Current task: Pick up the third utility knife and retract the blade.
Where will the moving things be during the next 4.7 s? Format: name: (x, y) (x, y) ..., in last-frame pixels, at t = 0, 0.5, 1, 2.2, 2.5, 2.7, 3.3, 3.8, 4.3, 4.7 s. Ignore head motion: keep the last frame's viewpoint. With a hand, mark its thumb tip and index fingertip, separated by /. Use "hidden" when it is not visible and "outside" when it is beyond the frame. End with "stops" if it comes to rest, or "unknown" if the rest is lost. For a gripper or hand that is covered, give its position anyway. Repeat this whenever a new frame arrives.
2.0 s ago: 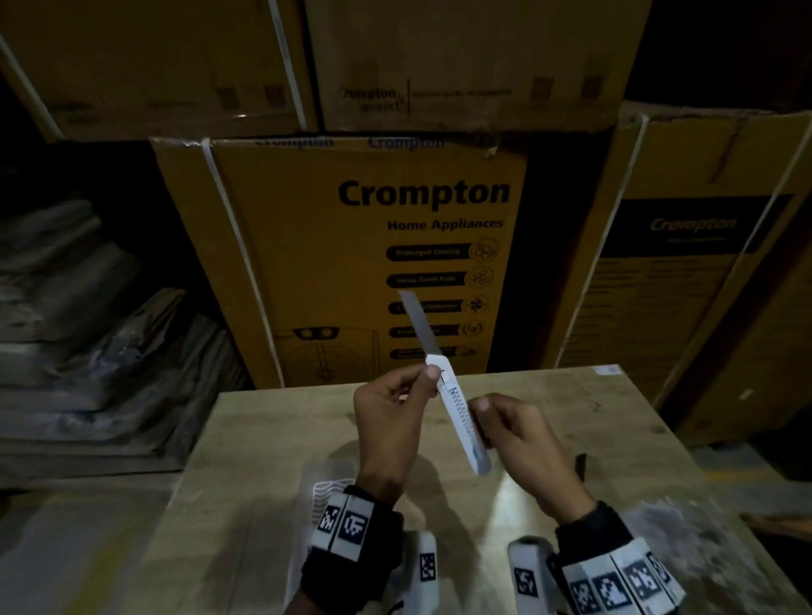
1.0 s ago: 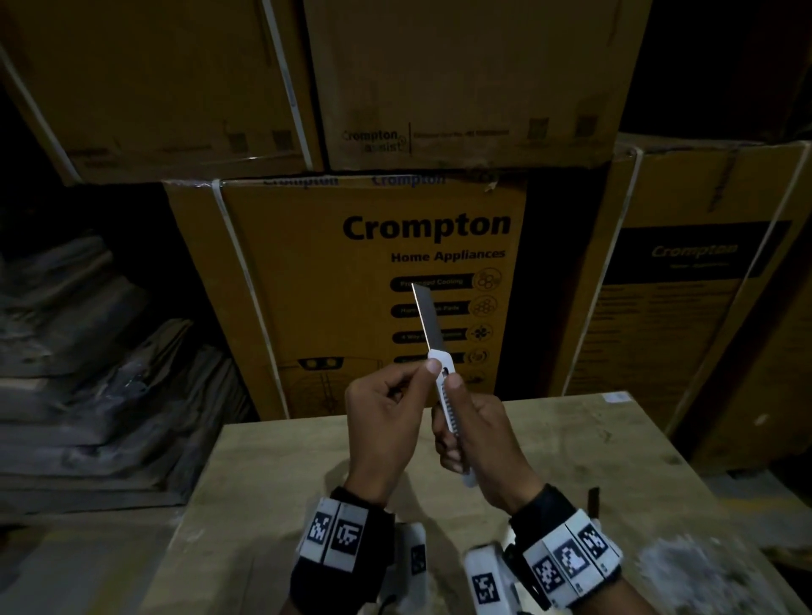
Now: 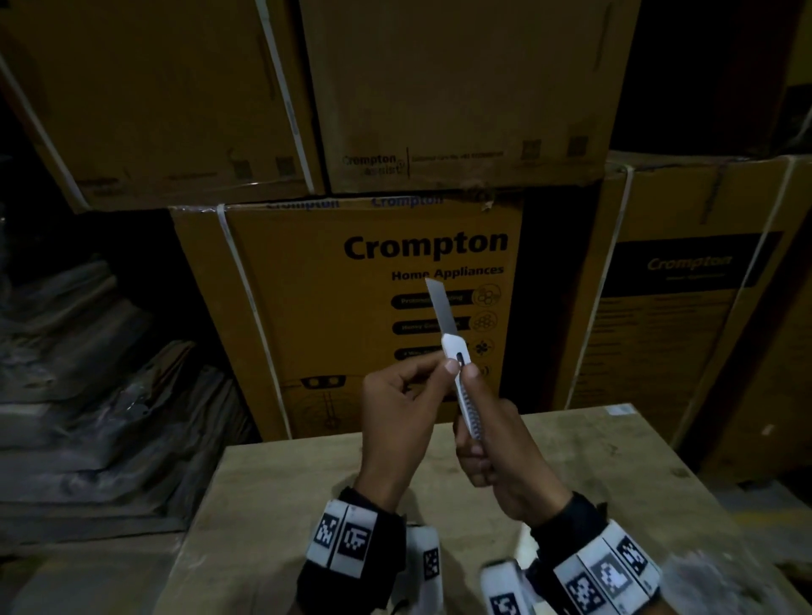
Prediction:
white utility knife: (461, 378) (452, 374) (461, 377) (485, 392) (478, 393) (470, 388) (421, 391) (411, 382) (430, 380) (435, 376)
left hand: (452, 364)/(456, 352) (440, 354)/(446, 342) (448, 361)/(451, 347) (472, 376)/(485, 369) (464, 373)/(478, 369) (456, 371)/(464, 362) (408, 376)/(413, 366) (398, 368)/(401, 358) (414, 359)/(422, 352) (420, 357)/(427, 347)
right hand: (470, 367)/(474, 445) (456, 368)/(446, 436) (469, 372)/(464, 446) (492, 388)/(481, 457) (486, 390)/(471, 450) (480, 389)/(458, 437) (431, 390)/(426, 448) (423, 384)/(420, 446) (437, 383)/(435, 440) (452, 386)/(434, 438)

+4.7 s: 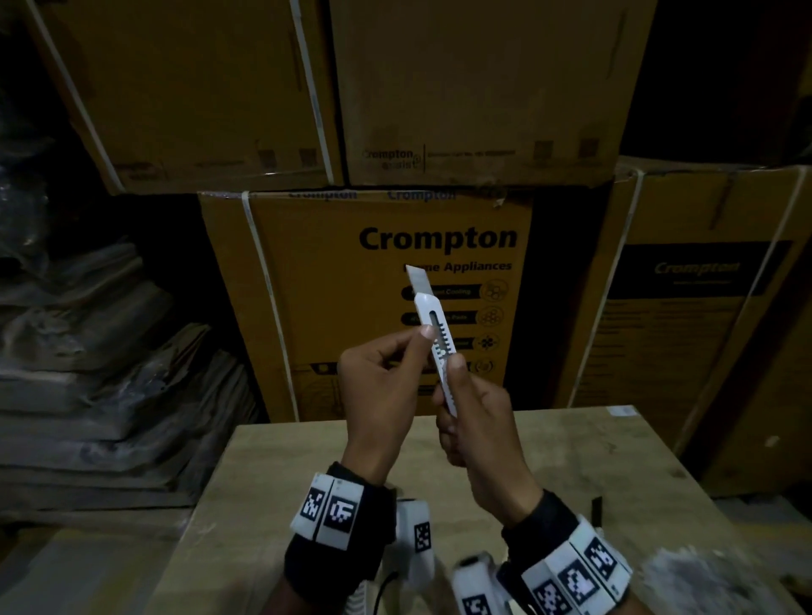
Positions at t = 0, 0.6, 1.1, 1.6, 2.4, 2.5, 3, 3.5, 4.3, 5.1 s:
white utility knife: (440, 346) (461, 351) (457, 352) (457, 359) (469, 362) (472, 363) (538, 353) (600, 358) (586, 384) (517, 384)
left hand: (428, 329)/(435, 320) (451, 338)/(460, 328) (446, 336)/(451, 323) (444, 341)/(449, 327) (458, 336)/(463, 324) (462, 335)/(469, 323) (527, 327)/(531, 318) (584, 334)/(586, 325) (563, 343)/(569, 345) (497, 352)/(510, 350)
right hand: (456, 356)/(437, 404) (471, 369)/(446, 403) (469, 363)/(448, 397) (467, 373)/(446, 410) (469, 381)/(447, 404) (474, 381)/(449, 397) (547, 371)/(524, 392) (610, 377)/(576, 393) (607, 403)/(624, 447) (535, 399)/(551, 432)

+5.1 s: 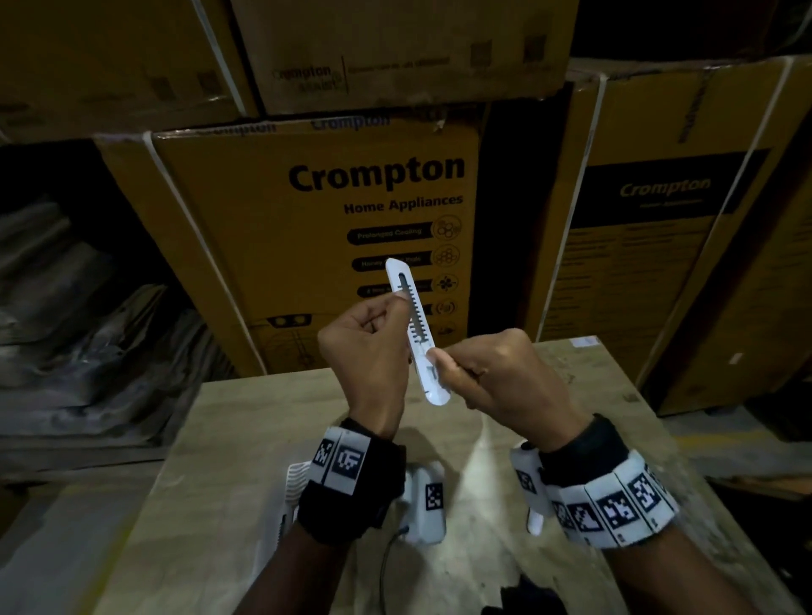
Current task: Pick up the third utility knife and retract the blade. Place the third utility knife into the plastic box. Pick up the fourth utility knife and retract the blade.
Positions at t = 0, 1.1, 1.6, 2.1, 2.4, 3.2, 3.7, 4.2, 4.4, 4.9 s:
white utility knife: (417, 332) (329, 498) (295, 543) (295, 536) (303, 536) (316, 541) stops
white utility knife: (534, 517) (534, 517) (534, 517) (534, 517) (534, 517) (536, 470) (542, 479) (494, 499) (466, 496) (406, 408)
left hand: (401, 298)/(408, 296) (275, 502)/(282, 506) (259, 565)/(263, 567) (261, 571)/(259, 571) (252, 561)/(255, 555) (422, 490)/(431, 483) (489, 511)/(487, 502) (467, 516)/(463, 508) (455, 494)/(457, 508) (410, 412)/(415, 422)
right hand: (434, 347)/(455, 380) (336, 508)/(354, 526) (297, 563)/(318, 538) (302, 562)/(307, 539) (305, 556)/(307, 536) (513, 501)/(515, 495) (542, 506)/(533, 496) (500, 528)/(508, 528) (482, 529)/(486, 527) (437, 459)/(431, 435)

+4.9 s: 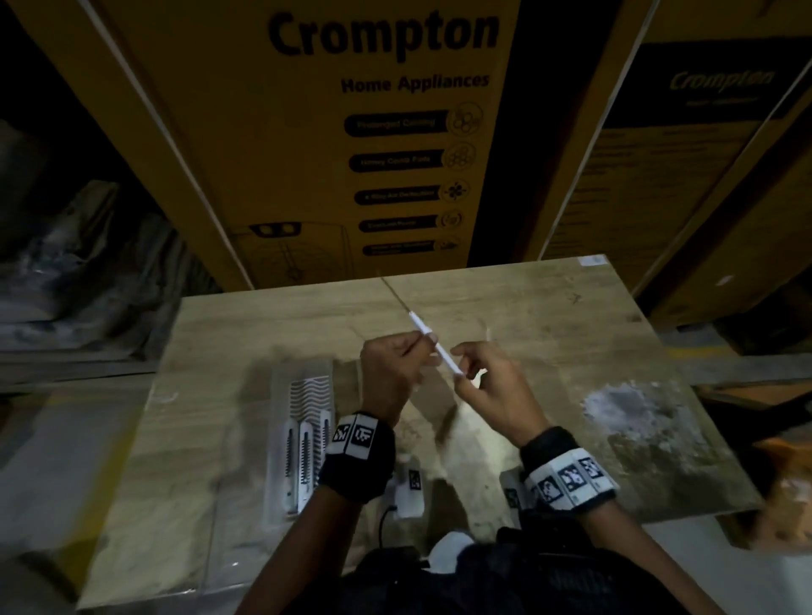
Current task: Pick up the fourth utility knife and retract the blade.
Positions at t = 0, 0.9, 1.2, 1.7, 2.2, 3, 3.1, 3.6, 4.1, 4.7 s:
white utility knife: (425, 330) (439, 345) (448, 336) (425, 338) (439, 318) (429, 286) (428, 274) (455, 258) (457, 261) (443, 268)
left hand: (431, 334)/(437, 345) (420, 328)/(434, 330) (427, 325)/(438, 317) (404, 323)/(426, 335) (414, 305)/(427, 302) (409, 282)/(416, 272) (407, 273)/(415, 264) (433, 253)/(442, 245) (435, 249)/(443, 241) (422, 247)/(428, 239)
right hand: (458, 381)/(452, 357) (453, 366)/(437, 358) (466, 328)/(438, 390) (431, 339)/(418, 400) (447, 316)/(439, 393) (441, 284)/(424, 356) (441, 273)/(433, 351) (462, 272)/(444, 330) (470, 268)/(451, 337) (454, 280)/(425, 327)

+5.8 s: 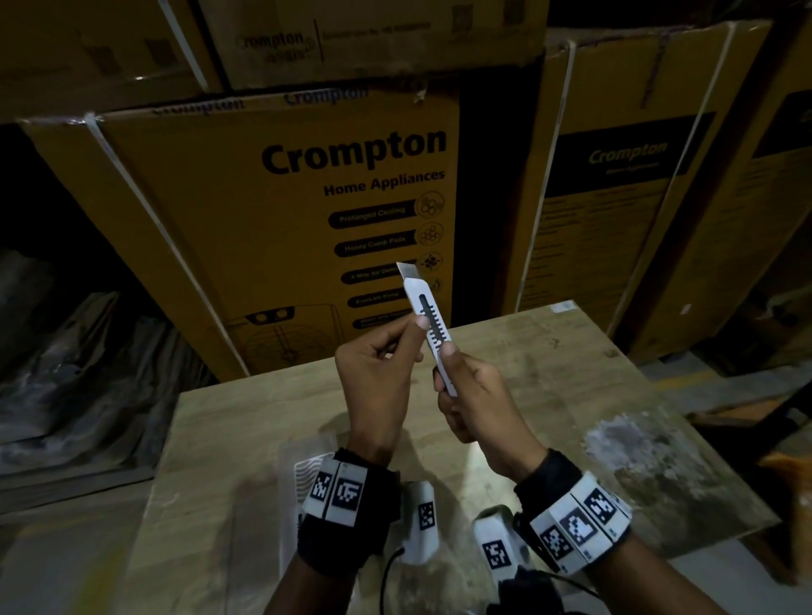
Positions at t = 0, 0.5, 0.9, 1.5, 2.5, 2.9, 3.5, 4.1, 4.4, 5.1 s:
white utility knife: (431, 332) (429, 347) (425, 349) (421, 346) (388, 374) (377, 398) (495, 437) (547, 512) (486, 511) (310, 547)
left hand: (420, 323)/(419, 308) (419, 322)/(419, 317) (414, 321)/(412, 315) (409, 319)/(409, 310) (372, 332)/(378, 331) (360, 349)/(371, 363) (429, 377)/(450, 402) (455, 435)/(477, 467) (418, 437)/(437, 464) (254, 563)/(258, 591)
right hand: (449, 341)/(440, 386) (440, 359)/(428, 390) (437, 360)/(422, 393) (431, 365)/(415, 387) (400, 386)/(382, 407) (404, 399)/(396, 428) (504, 448)/(504, 441) (535, 517)/(537, 508) (496, 512)/(492, 501) (329, 552)/(339, 555)

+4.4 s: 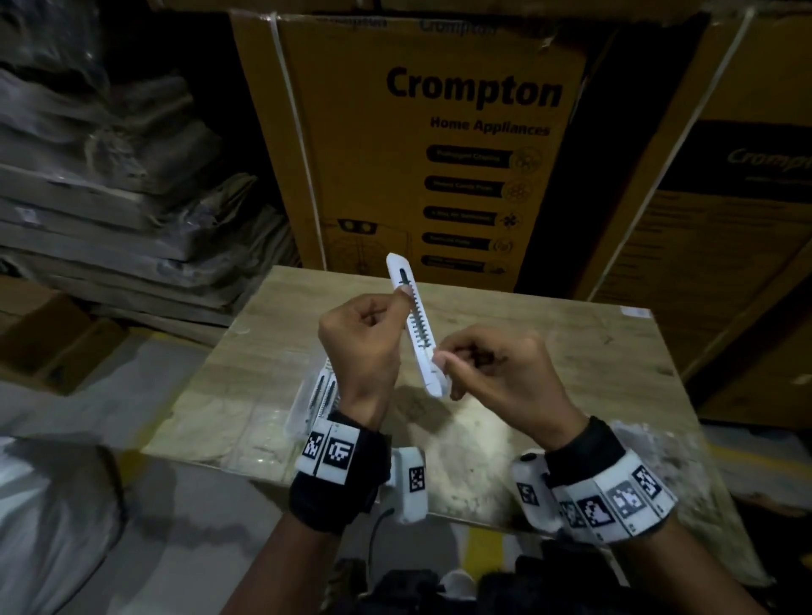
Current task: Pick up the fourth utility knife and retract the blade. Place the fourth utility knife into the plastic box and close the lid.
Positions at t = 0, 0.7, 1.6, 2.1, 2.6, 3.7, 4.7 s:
white utility knife: (417, 325) (331, 377) (341, 394) stops
clear plastic lid: (266, 416) (266, 416) (266, 416) (266, 416) (271, 367) (328, 306) (330, 384)
left hand: (403, 287)/(410, 310) (278, 376)/(275, 395) (264, 424)/(260, 402) (256, 410)/(250, 389) (241, 373)/(248, 362) (276, 293)/(282, 278) (302, 387)/(309, 364)
right hand: (438, 359)/(439, 352) (329, 390)/(334, 395) (332, 410)/(332, 423) (341, 410)/(336, 417) (332, 383)/(331, 384) (367, 281)/(346, 297) (337, 398)/(358, 375)

